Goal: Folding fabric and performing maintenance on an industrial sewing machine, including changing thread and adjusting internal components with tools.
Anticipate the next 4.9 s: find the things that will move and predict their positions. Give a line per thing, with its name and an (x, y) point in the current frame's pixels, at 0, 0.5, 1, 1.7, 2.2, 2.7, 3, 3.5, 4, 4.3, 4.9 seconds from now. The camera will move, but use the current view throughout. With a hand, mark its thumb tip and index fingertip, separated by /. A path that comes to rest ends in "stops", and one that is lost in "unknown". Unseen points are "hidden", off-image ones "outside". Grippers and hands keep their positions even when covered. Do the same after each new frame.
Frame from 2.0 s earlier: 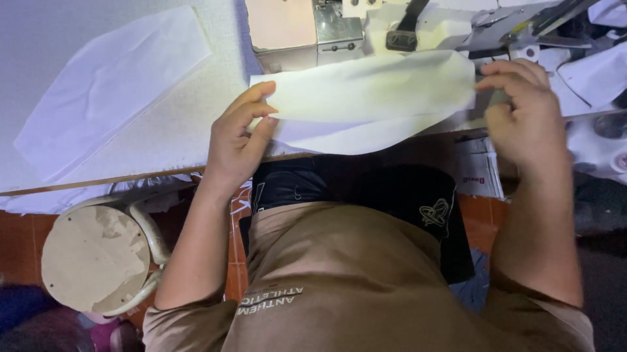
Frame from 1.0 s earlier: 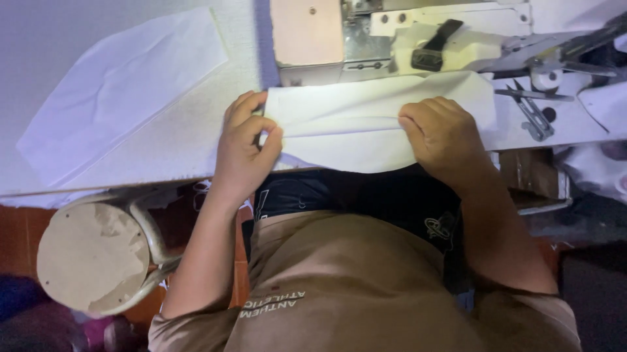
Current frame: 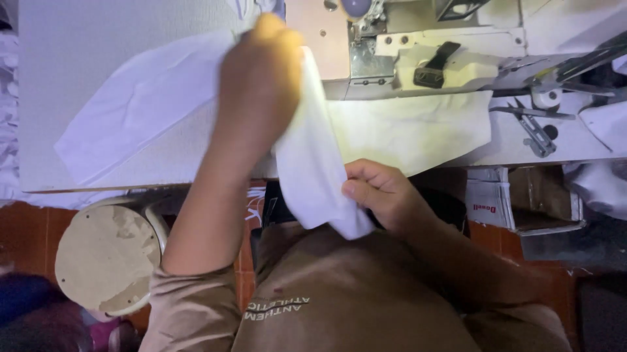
white fabric piece: (312, 152) (357, 148) (366, 137) (368, 136) (366, 141) (354, 117) (340, 92) (334, 84) (329, 81) (325, 78) (331, 87)
left hand: (289, 58)/(287, 71) (393, 102)/(369, 64) (410, 100)/(375, 54) (409, 80)/(375, 39) (407, 83)/(376, 38) (330, 59)/(332, 58) (321, 17)/outside (329, 186)/(336, 140) (332, 182)/(340, 153) (350, 189)/(352, 154) (355, 184)/(359, 170)
right hand: (346, 186)/(335, 185) (370, 174)/(361, 174) (374, 171)/(367, 177) (376, 161)/(366, 162) (374, 170)/(361, 168) (367, 178)/(352, 175) (362, 135)/(348, 127) (355, 166)/(347, 181) (367, 176)/(368, 190) (368, 171)/(369, 182) (374, 181)/(372, 189)

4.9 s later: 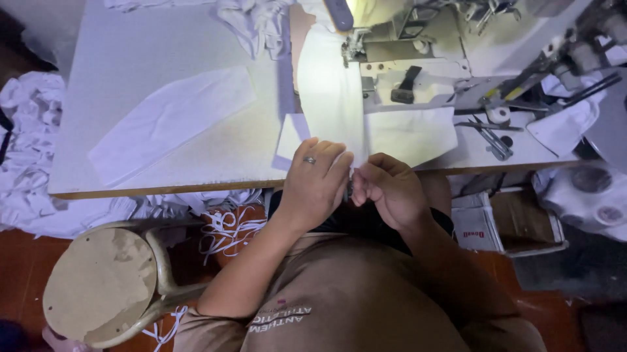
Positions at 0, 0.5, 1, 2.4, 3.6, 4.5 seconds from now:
white fabric piece: (330, 90) (337, 87) (340, 73) (332, 40) (351, 5) hidden
left hand: (351, 165)/(353, 151) (349, 163)/(351, 155) (364, 167)/(357, 152) (315, 28)/(317, 23) (337, 33)/(322, 19) outside/(332, 10)
right hand: (366, 167)/(365, 173) (362, 163)/(364, 176) (353, 166)/(350, 155) (354, 70)/(354, 63) (571, 116)/(563, 109) outside

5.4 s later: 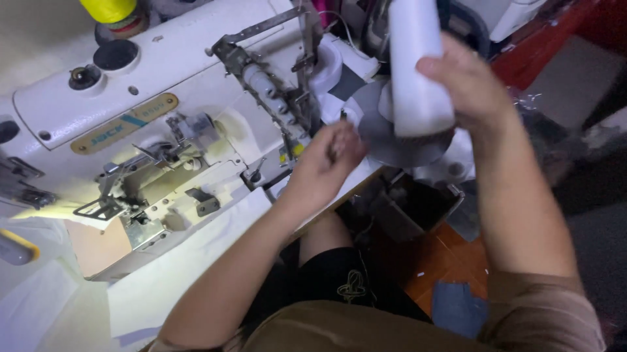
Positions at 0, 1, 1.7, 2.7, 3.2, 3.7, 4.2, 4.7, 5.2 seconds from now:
white thread cone: (419, 66) (452, 126) (483, 133) (478, 139) (470, 148) (479, 134) (472, 141) (445, 151) (442, 151)
left hand: (357, 147)/(354, 126) (438, 108)/(398, 85) (424, 51)/(389, 121) (452, 72)/(394, 117) (391, 86)/(385, 139) (451, 105)/(401, 94) (431, 108)/(435, 77) (397, 118)/(422, 102) (384, 111)/(392, 120)
right hand: (423, 66)/(413, 45) (428, 160)/(494, 123) (519, 179)/(559, 133) (522, 167)/(515, 134) (507, 182)/(537, 143) (531, 159)/(504, 132) (464, 198)/(524, 155) (431, 191)/(498, 167) (428, 188)/(496, 168)

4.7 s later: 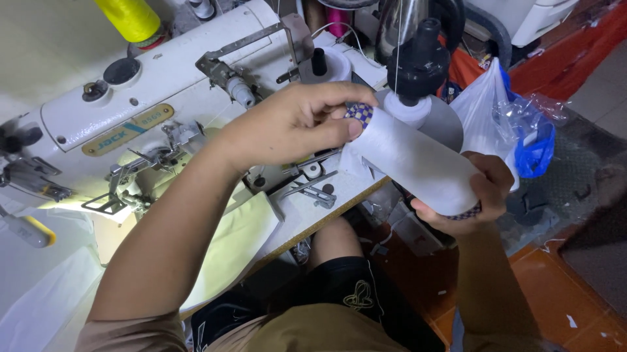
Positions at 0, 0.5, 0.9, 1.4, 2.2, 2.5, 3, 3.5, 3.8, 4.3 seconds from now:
white thread cone: (413, 161) (412, 161) (409, 165) (406, 171) (405, 168) (403, 171) (398, 176) (404, 176) (398, 178) (393, 184)
left hand: (353, 127)/(381, 112) (345, 120)/(354, 129) (347, 137)/(354, 146) (344, 145)/(353, 161) (342, 144)/(354, 107) (339, 143)/(358, 118) (334, 156)/(349, 130) (326, 154)/(356, 120) (333, 147)/(355, 124) (327, 163)/(344, 141)
right hand: (412, 202)/(474, 179) (411, 199)/(473, 180) (408, 202)/(468, 183) (410, 207)/(465, 186) (406, 205)/(465, 181) (408, 200)/(461, 185) (406, 203)/(454, 190) (411, 210)/(463, 183) (404, 209)/(456, 193) (405, 209)/(450, 195)

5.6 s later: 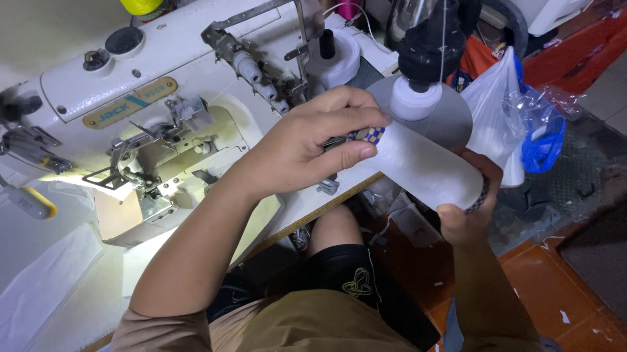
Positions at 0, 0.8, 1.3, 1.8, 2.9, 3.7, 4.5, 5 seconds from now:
white thread cone: (421, 166) (406, 171) (388, 171) (381, 173) (388, 174) (387, 187) (383, 178) (382, 183)
left hand: (371, 150)/(391, 123) (359, 155)/(364, 129) (336, 139)/(352, 113) (339, 157)/(359, 131) (338, 157)/(358, 137) (363, 171)/(352, 147) (317, 141)/(347, 135) (325, 148)/(338, 144)
right hand: (444, 208)/(468, 157) (434, 212)/(452, 161) (398, 207)/(438, 183) (385, 211)/(416, 168) (392, 202)/(431, 166) (395, 229)/(416, 174) (392, 204)/(439, 186) (394, 200)/(434, 187)

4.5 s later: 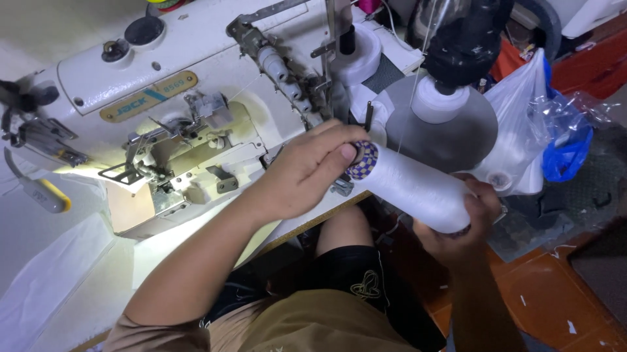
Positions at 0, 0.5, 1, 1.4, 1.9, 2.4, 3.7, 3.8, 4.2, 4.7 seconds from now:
white thread cone: (409, 188) (408, 192) (401, 201) (391, 197) (390, 185) (386, 184) outside outside hidden hidden
left hand: (345, 147)/(376, 142) (352, 155)/(366, 150) (375, 187)/(375, 160) (374, 151)/(360, 159) (324, 121)/(374, 123) (383, 173)/(394, 120) (211, 278)/(206, 259) (207, 278)/(202, 259) (158, 291)/(154, 274) (92, 230)/(105, 236)
right hand: (412, 212)/(467, 198) (415, 208)/(461, 200) (402, 236)/(445, 184) (402, 242)/(428, 186) (403, 237)/(424, 184) (390, 239)/(404, 185) unknown

